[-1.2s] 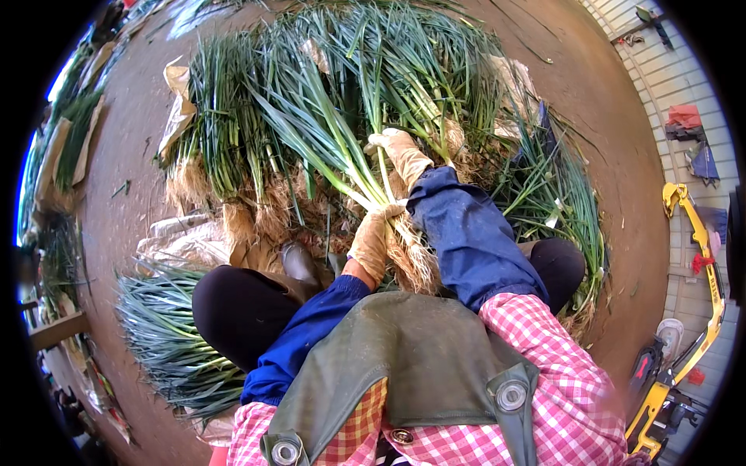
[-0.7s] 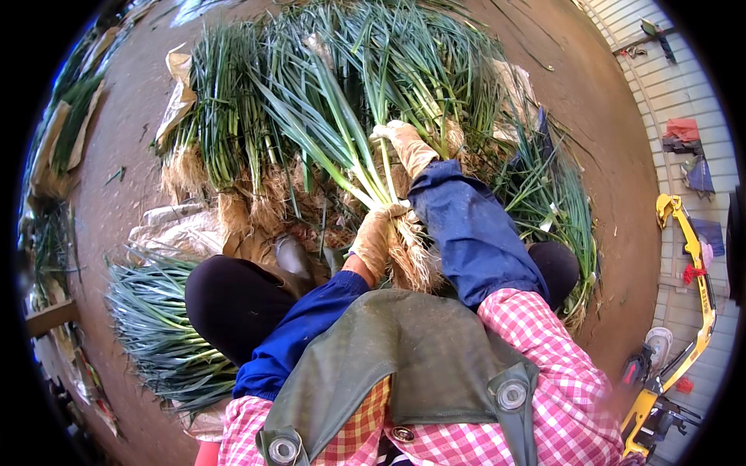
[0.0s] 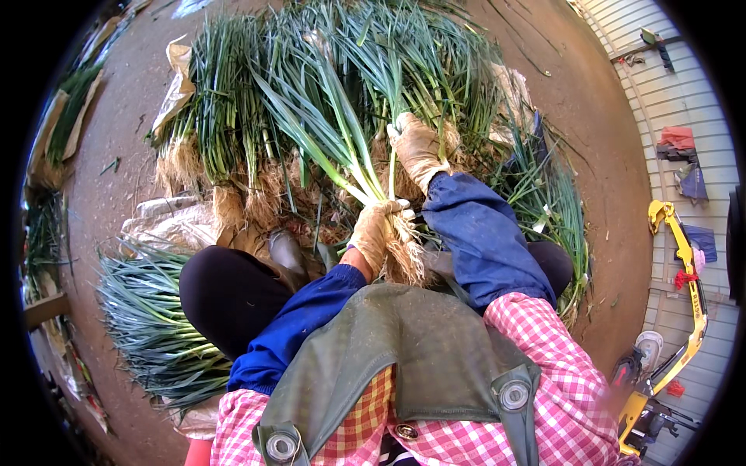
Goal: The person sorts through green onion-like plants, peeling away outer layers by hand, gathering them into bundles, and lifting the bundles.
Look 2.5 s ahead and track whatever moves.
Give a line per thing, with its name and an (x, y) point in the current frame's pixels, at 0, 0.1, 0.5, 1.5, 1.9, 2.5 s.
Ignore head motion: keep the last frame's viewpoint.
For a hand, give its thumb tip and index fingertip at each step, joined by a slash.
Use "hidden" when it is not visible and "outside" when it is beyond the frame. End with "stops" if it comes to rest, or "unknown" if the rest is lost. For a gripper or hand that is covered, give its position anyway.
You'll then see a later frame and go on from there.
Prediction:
left hand: (399, 202)/(406, 202) (393, 199)/(400, 199) (393, 197)/(398, 196) (401, 200)/(407, 199) (390, 198)/(392, 197) (387, 189)/(399, 192)
right hand: (389, 130)/(398, 127) (382, 143)/(391, 141) (411, 192)/(418, 193) (388, 173)/(392, 173) (398, 179)/(393, 183) (390, 194)/(384, 194)

